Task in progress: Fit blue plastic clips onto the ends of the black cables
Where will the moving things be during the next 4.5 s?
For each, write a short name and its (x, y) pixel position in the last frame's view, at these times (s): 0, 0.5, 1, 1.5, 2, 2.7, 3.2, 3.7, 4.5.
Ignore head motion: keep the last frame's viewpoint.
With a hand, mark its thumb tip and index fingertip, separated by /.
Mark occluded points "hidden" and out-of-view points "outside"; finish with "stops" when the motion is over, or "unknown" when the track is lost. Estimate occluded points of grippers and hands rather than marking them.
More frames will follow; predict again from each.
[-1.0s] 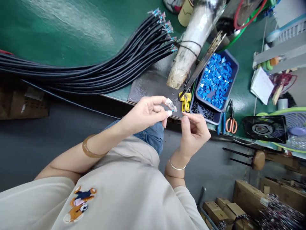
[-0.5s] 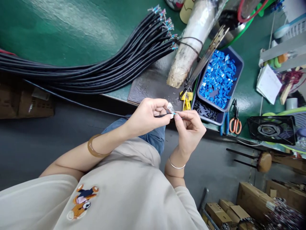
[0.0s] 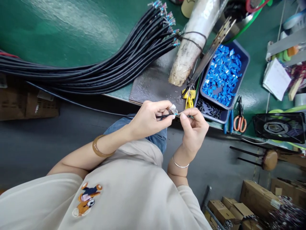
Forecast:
thin silver solder wire: hidden hidden hidden hidden (222, 88) (210, 94) (202, 98) hidden hidden
left hand: (172, 118)/(172, 117) (173, 114)/(175, 114) (175, 116)/(173, 118) (173, 116)/(169, 120) (181, 139)/(179, 145) (170, 113)/(165, 110) (177, 111)/(172, 114) (179, 113)/(172, 114) (178, 115)/(177, 117)
right hand: (181, 114)/(180, 117) (178, 113)/(177, 115) (178, 116)/(178, 119) (178, 117)/(178, 109) (232, 116)/(221, 115) (211, 107)/(210, 108) (214, 110)/(214, 112) (182, 112)/(182, 115) (182, 113)/(181, 117)

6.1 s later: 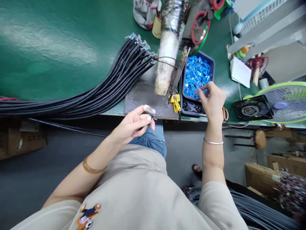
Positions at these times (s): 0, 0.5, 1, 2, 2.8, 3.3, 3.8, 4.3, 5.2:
single black cable: (88, 132) (86, 133) (97, 128) (97, 127) (96, 128) (100, 125) stops
blue plastic clip: hidden hidden (174, 112) (175, 113) (174, 110) (170, 109) (171, 105) stops
thin silver solder wire: hidden hidden hidden hidden (177, 117) (174, 114) (172, 110) stops
left hand: (152, 118)/(153, 114) (162, 116)/(160, 115) (169, 116)/(164, 117) (166, 119)/(163, 120) (167, 117)/(164, 120) (167, 112)/(163, 116) (165, 109)/(166, 112) (167, 106)/(164, 109) (165, 109)/(162, 111)
right hand: (199, 90)/(200, 92) (203, 88)/(205, 91) (176, 117)/(176, 116) (180, 116)/(180, 117) (179, 118)/(179, 116) (172, 116)/(174, 118) (172, 113)/(173, 115) stops

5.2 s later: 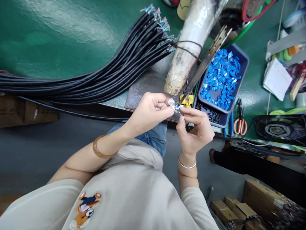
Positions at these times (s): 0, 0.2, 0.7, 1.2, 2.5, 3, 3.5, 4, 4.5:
blue plastic clip: (180, 107) (180, 108) (180, 107) (177, 114) (178, 111) stops

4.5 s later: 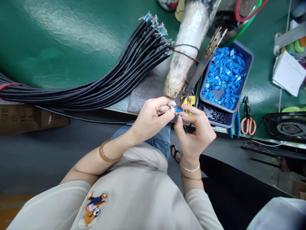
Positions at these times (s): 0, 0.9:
single black cable: (98, 121) (159, 125)
blue plastic clip: (179, 110) (174, 126)
left hand: (173, 112)/(172, 115) (167, 131)/(168, 127)
right hand: (180, 118)/(180, 121) (188, 129)/(183, 126)

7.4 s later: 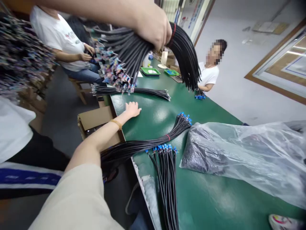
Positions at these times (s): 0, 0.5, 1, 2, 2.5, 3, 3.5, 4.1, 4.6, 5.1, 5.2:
left hand: (141, 109)/(136, 105) (124, 139)/(124, 133) (174, 142)/(177, 127) unknown

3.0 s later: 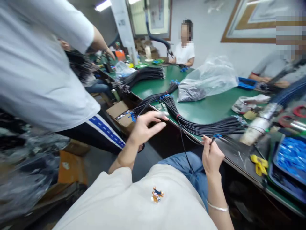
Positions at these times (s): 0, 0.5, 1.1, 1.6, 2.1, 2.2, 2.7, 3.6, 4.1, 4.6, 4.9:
single black cable: (185, 155) (191, 163) (193, 161) (191, 159) (193, 156) (193, 157) (191, 159) (201, 135) (197, 136) (200, 139) (199, 138)
blue plastic clip: (218, 136) (217, 134) (209, 130) (215, 127) (211, 123) (214, 127) (214, 134) (239, 140) (243, 154) (250, 165) (251, 169)
thin silver solder wire: hidden hidden hidden hidden hidden hidden hidden (253, 162) (244, 160) (255, 164) (249, 164)
right hand: (207, 140)/(204, 136) (208, 140)/(203, 135) (205, 141)/(198, 140) (208, 138)/(202, 138) (208, 145)/(208, 136) (209, 146)/(206, 136) (208, 149)/(202, 142) (292, 179)/(291, 172) (250, 166)/(248, 165) (266, 169)/(263, 166) (255, 169)/(253, 167)

